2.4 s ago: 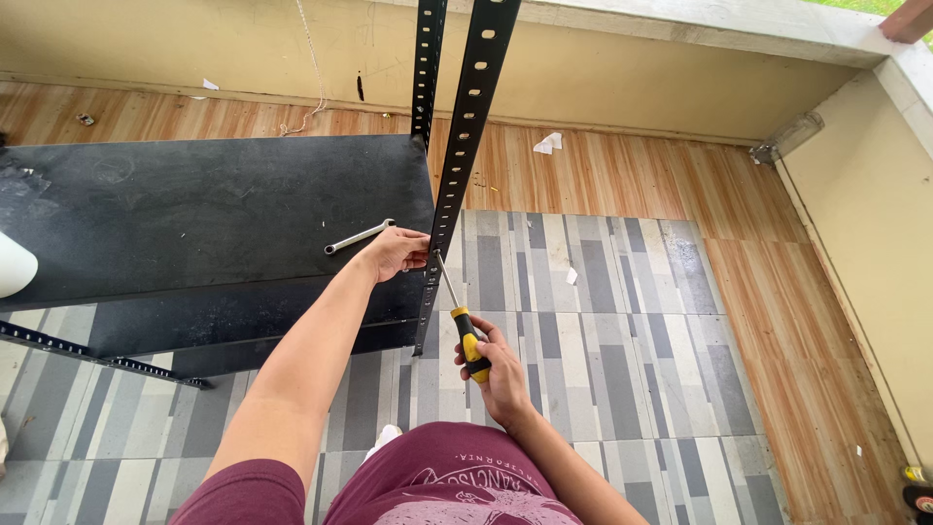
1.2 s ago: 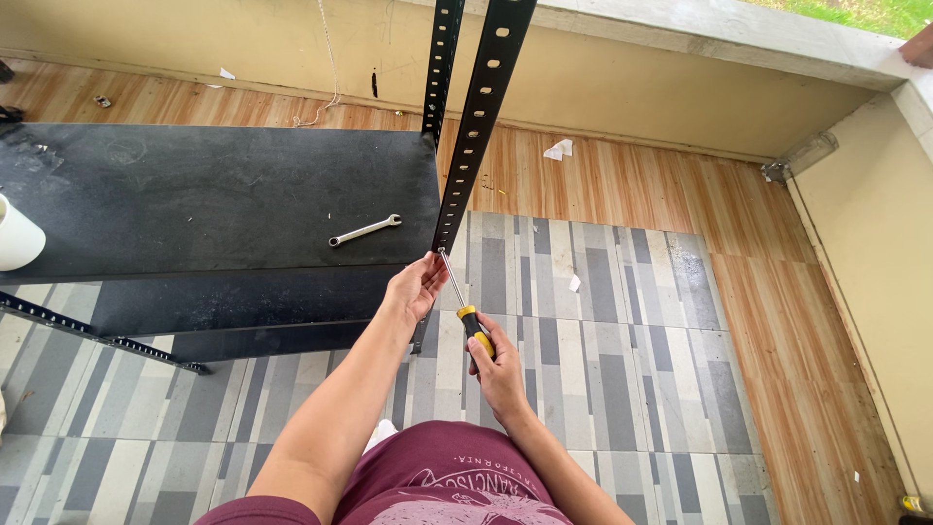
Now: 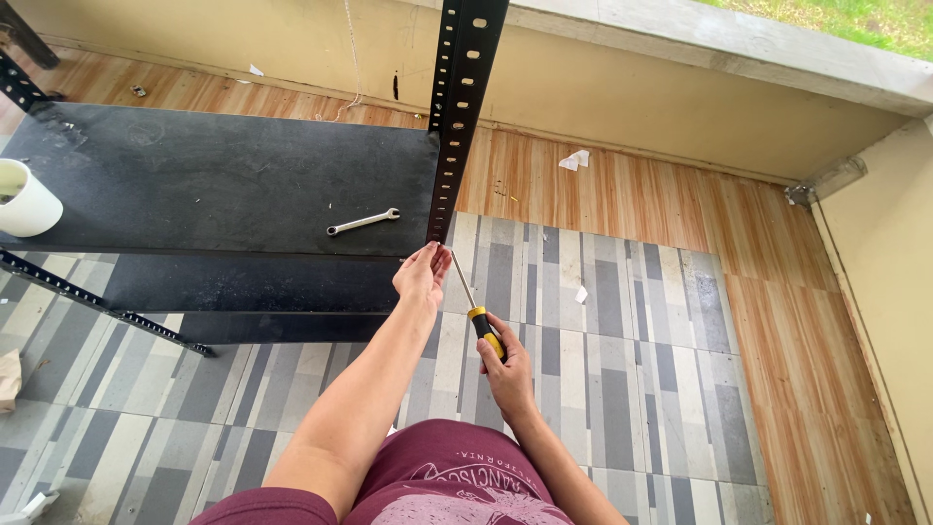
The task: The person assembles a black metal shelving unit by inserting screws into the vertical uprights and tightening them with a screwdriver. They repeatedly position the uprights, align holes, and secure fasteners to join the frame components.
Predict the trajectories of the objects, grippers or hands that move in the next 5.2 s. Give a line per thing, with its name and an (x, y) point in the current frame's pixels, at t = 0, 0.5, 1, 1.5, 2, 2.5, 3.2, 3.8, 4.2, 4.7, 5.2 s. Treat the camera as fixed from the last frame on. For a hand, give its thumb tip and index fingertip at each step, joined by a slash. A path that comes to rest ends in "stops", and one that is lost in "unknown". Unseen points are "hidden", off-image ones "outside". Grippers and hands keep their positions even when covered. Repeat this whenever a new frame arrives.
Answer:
yellow and black screwdriver: (480, 319) (483, 319) (489, 316) (498, 323) (457, 385) (329, 384) (250, 336) (220, 299) (212, 315) (300, 248) (439, 101)
white cup of screws: (25, 198) (25, 198) (25, 198) (25, 198) (25, 198) (25, 198) (25, 198) outside (35, 153) outside outside
small silver screw: (442, 245) (439, 248) (440, 251) (439, 266) (385, 353) hidden hidden hidden hidden hidden hidden
left hand: (433, 244)/(433, 247) (432, 245)/(435, 251) (433, 248)/(435, 252) (436, 269)/(439, 272) (377, 358)/(385, 358) (296, 412)/(308, 410) (13, 207)/(24, 212) (29, 170)/(23, 173) (102, 187)/(98, 180) (256, 183)/(256, 169) outside
right hand: (478, 343)/(484, 317) (485, 343)/(488, 318) (492, 341)/(494, 316) (503, 344)/(505, 320) (436, 412)/(434, 400) (304, 411)/(308, 408) (221, 359)/(228, 349) (192, 321)/(199, 312) (174, 343)/(196, 321) (261, 315)/(317, 238) (440, 176)/(465, 102)

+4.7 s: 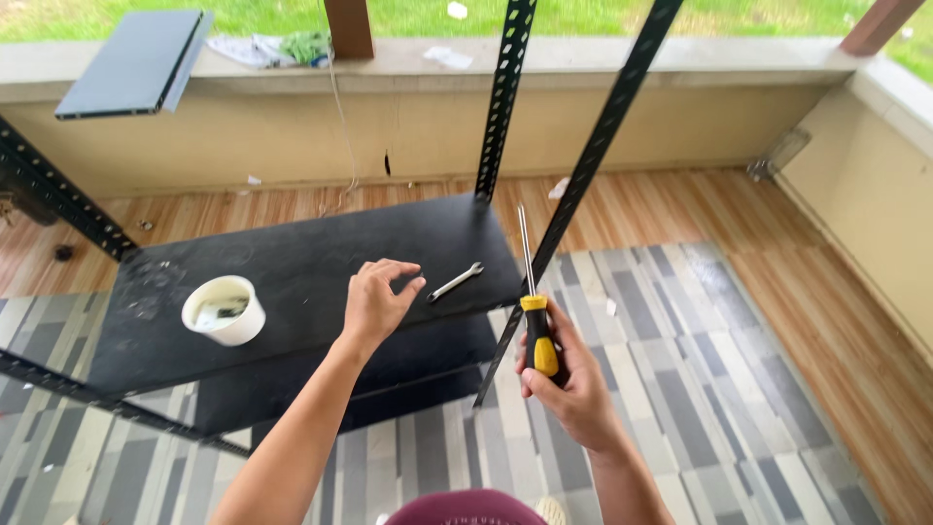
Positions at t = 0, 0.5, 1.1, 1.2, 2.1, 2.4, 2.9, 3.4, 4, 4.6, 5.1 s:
yellow and black screwdriver: (535, 311) (726, 176) (773, 146) (766, 147) (763, 153) (766, 154) (767, 159) (740, 148) (681, 156) (742, 152) (795, 147)
small silver screw: hidden (651, 58) (651, 58) (651, 58) (651, 58) (651, 58) (650, 60) (627, 64) (622, 55) (653, 63) (671, 65)
left hand: (421, 278)/(416, 267) (515, 71)/(534, 55) (564, 47)/(577, 36) (565, 48)/(578, 39) (580, 53)/(589, 50) (565, 38)/(593, 45) (579, 47)/(591, 56) (585, 47)/(590, 64) (579, 41)/(584, 62) (586, 44)/(588, 58) (589, 45)/(591, 59)
right hand: (527, 372)/(540, 300) (729, 220)/(743, 173) (762, 185)/(802, 154) (755, 184)/(797, 155) (755, 188)/(790, 157) (754, 195)/(795, 158) (750, 201)/(795, 169) (752, 177)/(755, 146) (689, 245)/(690, 209) (724, 235)/(747, 222) (770, 209)/(865, 164)

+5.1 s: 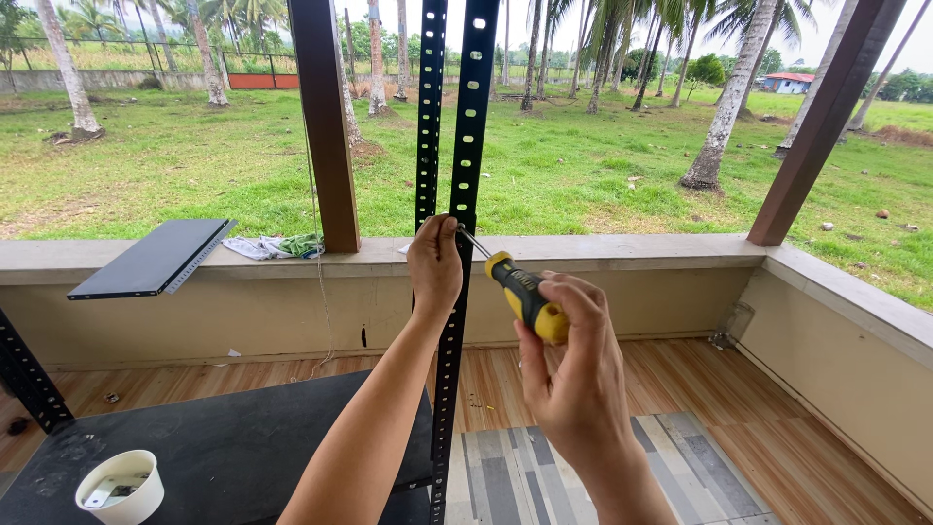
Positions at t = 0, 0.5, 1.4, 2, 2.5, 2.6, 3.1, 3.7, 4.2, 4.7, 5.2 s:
yellow and black screwdriver: (509, 276) (502, 271) (508, 289) (523, 279) (532, 264) (530, 259) (540, 265) (533, 263) (526, 262) (538, 264) (538, 261)
left hand: (452, 218)/(460, 227) (450, 222)/(457, 229) (440, 222)/(451, 219) (449, 224)/(460, 219) (480, 225)/(490, 232) (484, 219)/(490, 233) (476, 230)/(490, 223) (472, 222)/(484, 224) (473, 223)/(485, 227) (468, 233)/(482, 224) (476, 227)/(487, 227)
right hand: (517, 323)/(549, 285) (486, 291)/(527, 262) (519, 316)/(549, 272) (554, 306)/(599, 262) (579, 276)/(625, 271) (572, 278)/(621, 261) (584, 274)/(632, 268) (577, 275)/(628, 265) (567, 292)/(630, 271) (589, 296)/(647, 274) (587, 283)/(643, 276)

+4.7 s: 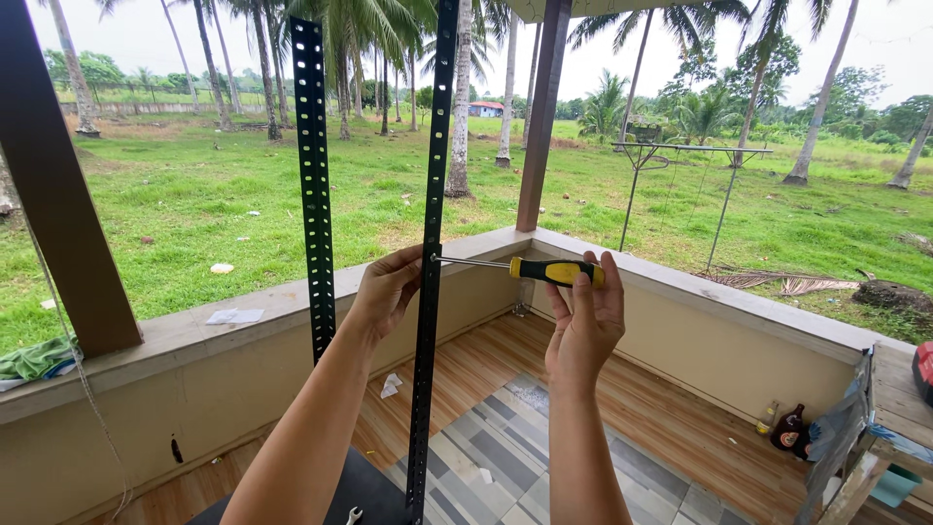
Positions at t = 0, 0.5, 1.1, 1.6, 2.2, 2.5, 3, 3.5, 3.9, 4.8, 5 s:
yellow and black screwdriver: (525, 268) (526, 265) (528, 265) (530, 268) (529, 271) (528, 274) (530, 278) (519, 303) (517, 318) (456, 332) (457, 333)
left hand: (420, 262)/(429, 251) (423, 255)/(429, 253) (428, 249)/(435, 262) (423, 259)/(432, 252) (426, 253)/(431, 252) (426, 259)/(434, 256) (421, 252)/(425, 255) (435, 273)/(428, 271) (435, 273)/(437, 268) (417, 251)/(412, 258) (418, 253)/(414, 260)
right hand: (581, 279)/(606, 254) (579, 270)/(605, 256) (573, 268)/(603, 243) (590, 267)/(604, 248) (570, 280)/(607, 253) (572, 278)/(608, 256) (573, 287)/(601, 273) (571, 310)/(577, 315) (565, 326)/(563, 331) (435, 258)/(441, 261) (434, 260)/(441, 263)

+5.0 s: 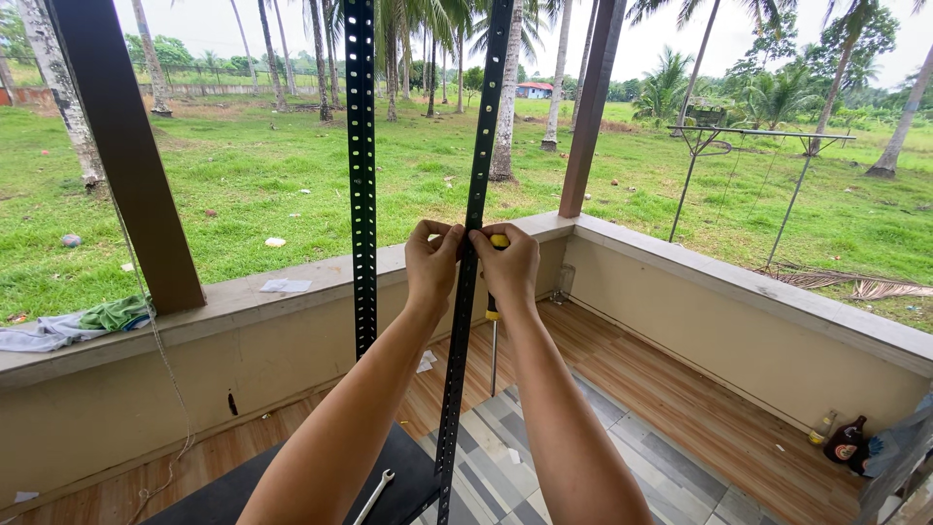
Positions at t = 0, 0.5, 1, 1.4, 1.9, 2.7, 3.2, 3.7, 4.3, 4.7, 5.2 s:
yellow and black screwdriver: (493, 306) (502, 296) (489, 297) (493, 235) (496, 292) (486, 430) outside outside outside outside outside
black slotted metal upright: (474, 211) (474, 211) (474, 211) (474, 211) (474, 211) (379, 243) (257, 385) (225, 479) outside stops
left hand: (458, 226)/(454, 233) (457, 228)/(453, 236) (451, 229)/(449, 237) (458, 229)/(454, 238) (468, 237)/(462, 241) (354, 225)/(349, 234) (190, 348)/(192, 356) outside outside outside outside
right hand: (474, 233)/(481, 237) (470, 232)/(478, 224) (467, 232)/(474, 230) (471, 237)/(483, 229) (480, 226)/(488, 224) (461, 367)/(457, 344) outside/(387, 521) outside outside outside outside

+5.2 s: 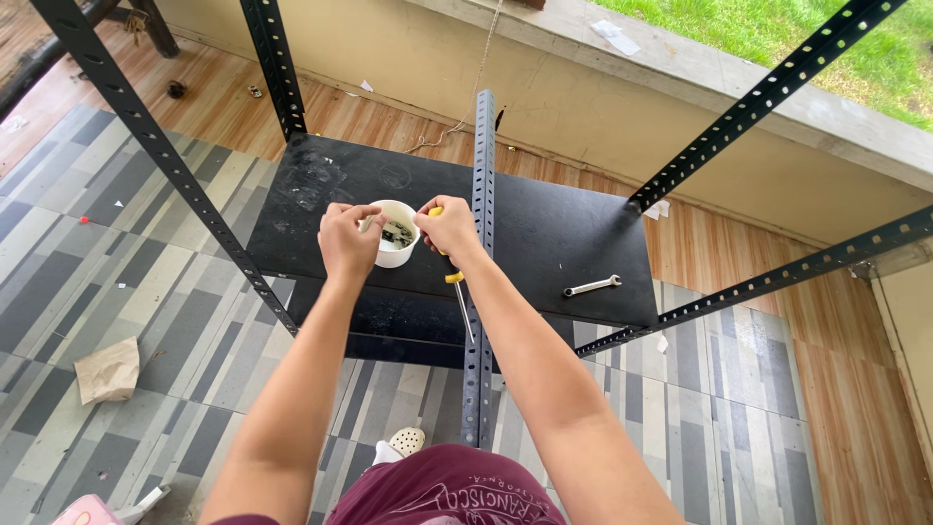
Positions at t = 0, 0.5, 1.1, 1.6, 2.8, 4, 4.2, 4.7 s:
yellow and black screwdriver: (453, 276) (472, 292) (512, 351) outside (169, 466) (235, 170) (257, 136) (333, 80)
black slotted metal upright: (480, 267) (484, 275) (488, 277) (563, 356) (133, 271) (237, 97) (286, 56) outside
left hand: (384, 217)/(378, 211) (465, 348)/(462, 348) (491, 401)/(482, 393) outside (173, 499)/(152, 487) (154, 171)/(156, 173) (202, 157)/(204, 149) (315, 56)/(307, 59)
right hand: (416, 219)/(418, 220) (432, 233)/(442, 222) (490, 349)/(516, 317) (526, 507)/(541, 471) (123, 405)/(139, 382) (240, 122)/(254, 123) (264, 90)/(286, 89) (313, 36)/(324, 41)

